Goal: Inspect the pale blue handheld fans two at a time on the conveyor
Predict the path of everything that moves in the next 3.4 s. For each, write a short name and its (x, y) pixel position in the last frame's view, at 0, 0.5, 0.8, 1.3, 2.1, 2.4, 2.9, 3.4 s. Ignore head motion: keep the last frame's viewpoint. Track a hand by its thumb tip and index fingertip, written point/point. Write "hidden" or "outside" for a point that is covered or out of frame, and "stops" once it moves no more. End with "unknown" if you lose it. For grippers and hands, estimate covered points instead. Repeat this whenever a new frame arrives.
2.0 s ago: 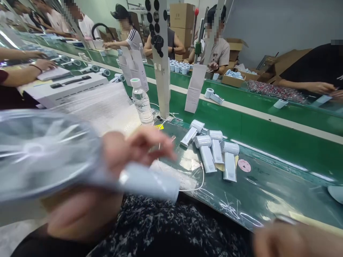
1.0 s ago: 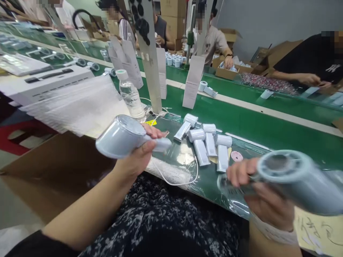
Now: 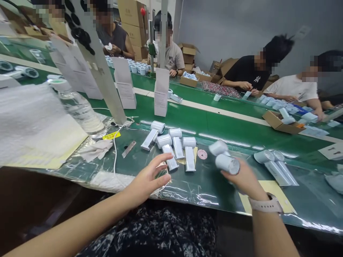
pale blue handheld fan: (229, 168) (182, 166) (139, 191) (136, 198) (134, 209) (137, 210) (138, 207) (140, 203)
pale blue handheld fan: (220, 151) (228, 164) stops
left hand: (171, 173)/(174, 160) (184, 196)/(175, 157) (138, 181)/(140, 150) (130, 179)/(137, 147) (132, 177)/(143, 162) (132, 156)/(147, 162) (87, 156)/(88, 153) (7, 167)/(17, 163)
right hand: (222, 172)/(223, 164) (179, 168)/(187, 156) (130, 229)/(149, 163) outside/(140, 181) outside/(120, 237) outside/(118, 231) (145, 255)/(121, 201) (135, 247)/(121, 202)

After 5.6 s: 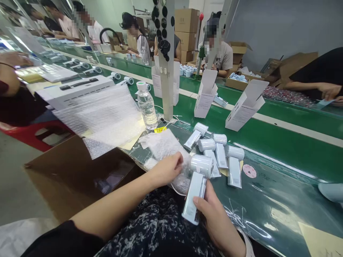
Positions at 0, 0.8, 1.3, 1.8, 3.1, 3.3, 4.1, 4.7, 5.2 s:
pale blue handheld fan: hidden (187, 178) (149, 183) hidden hidden hidden hidden hidden hidden
pale blue handheld fan: (235, 165) (235, 165) (235, 165) (236, 151) (156, 150) (160, 148) (148, 151) (149, 156) (179, 148)
pale blue handheld fan: (220, 149) (220, 149) (220, 149) (220, 149) (176, 141) (180, 139) (174, 141) (173, 138) (216, 168)
white charging cable: (180, 193) (180, 193) (180, 193) (180, 193) (178, 203) (173, 205) (168, 202) (177, 212) (165, 148)
bubble wrap bag: (166, 150) (162, 148) (144, 179) hidden hidden hidden hidden hidden hidden
left hand: (180, 165)/(181, 163) (181, 162)/(194, 153) (136, 145)/(148, 126) unknown

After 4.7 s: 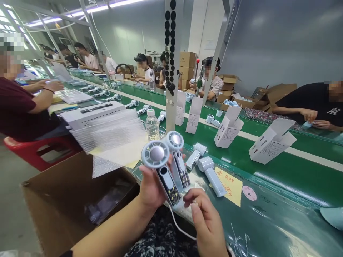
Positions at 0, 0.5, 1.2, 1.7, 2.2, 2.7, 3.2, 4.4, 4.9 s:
pale blue handheld fan: (163, 171) (184, 166) (193, 181) (189, 178) (190, 181) (187, 175) (187, 177) (193, 184) (201, 188)
pale blue handheld fan: (178, 157) (217, 187) (211, 189) (214, 195) (214, 196) (215, 194) (215, 198) (220, 206) (223, 205)
white charging cable: (181, 231) (171, 167) stops
left hand: (144, 165)/(173, 164) (182, 166)/(190, 174) (197, 200)/(197, 188) (194, 186)/(194, 177) (195, 190)/(195, 189) (193, 185)/(191, 176) (192, 187)/(190, 177) (192, 184)/(199, 185) (198, 197)/(203, 175)
right hand: (195, 198)/(190, 207) (210, 198)/(208, 184) (209, 199)/(204, 186) (212, 199)/(206, 193) (214, 197)/(206, 193) (214, 197)/(206, 197) (218, 196)/(208, 191) (227, 193)/(216, 198) (231, 189)/(219, 181)

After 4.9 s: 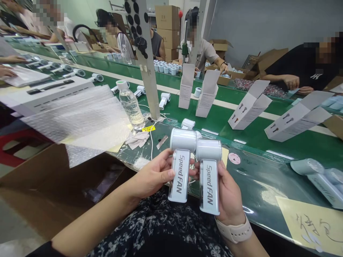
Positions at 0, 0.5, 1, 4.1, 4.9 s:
pale blue handheld fan: (181, 163) (175, 158) (181, 164) (147, 143) (222, 153)
pale blue handheld fan: (208, 173) (198, 164) (207, 166) (250, 172) (233, 166)
left hand: (180, 172)/(186, 149) (175, 165)/(180, 147) (174, 180)/(186, 153) (164, 152)/(169, 146) (216, 155)/(214, 140)
right hand: (215, 158)/(204, 153) (200, 178)/(202, 147) (219, 162)/(202, 155) (231, 178)/(227, 164) (209, 163)/(233, 141)

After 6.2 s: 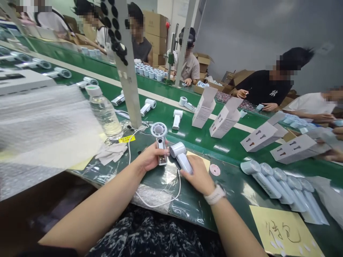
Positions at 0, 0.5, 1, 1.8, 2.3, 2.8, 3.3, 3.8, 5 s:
pale blue handheld fan: (182, 158) (153, 147) (127, 169) (108, 195) hidden (107, 202) hidden hidden hidden
pale blue handheld fan: (160, 142) (167, 142) (162, 147) (159, 158) (158, 162) (153, 161) (185, 177) (186, 177) (189, 179)
white charging cable: (153, 206) (153, 206) (146, 228) (142, 235) (139, 239) (161, 216) (126, 179) stops
left hand: (169, 148)/(167, 142) (159, 138)/(165, 143) (122, 143)/(154, 148) (110, 154)/(150, 165) (109, 171)/(152, 174) (107, 167)/(150, 173) (160, 193)/(176, 212) (164, 190)/(175, 216) (169, 194)/(174, 222)
right hand: (190, 165)/(192, 155) (174, 163)/(175, 163) (161, 193)/(159, 194) (159, 198)/(155, 211) (164, 194)/(163, 213) (182, 180)/(182, 180) (167, 197)/(175, 204) (167, 197)/(174, 204) (167, 203)/(175, 207)

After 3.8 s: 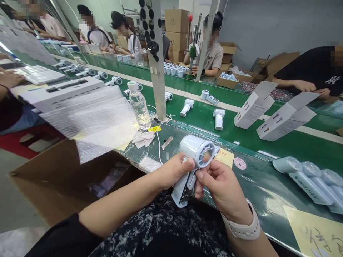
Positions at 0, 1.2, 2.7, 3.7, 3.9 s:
pale blue handheld fan: (211, 154) (214, 156) (214, 156) (200, 139) (201, 139)
left hand: (193, 160)/(200, 187) (197, 163)/(199, 192) (196, 164)/(201, 189) (197, 171)/(197, 170) (198, 173)/(198, 169)
right hand: (194, 170)/(199, 179) (194, 174)/(200, 181) (192, 175)/(202, 183) (193, 175)/(192, 181) (193, 175)/(194, 184)

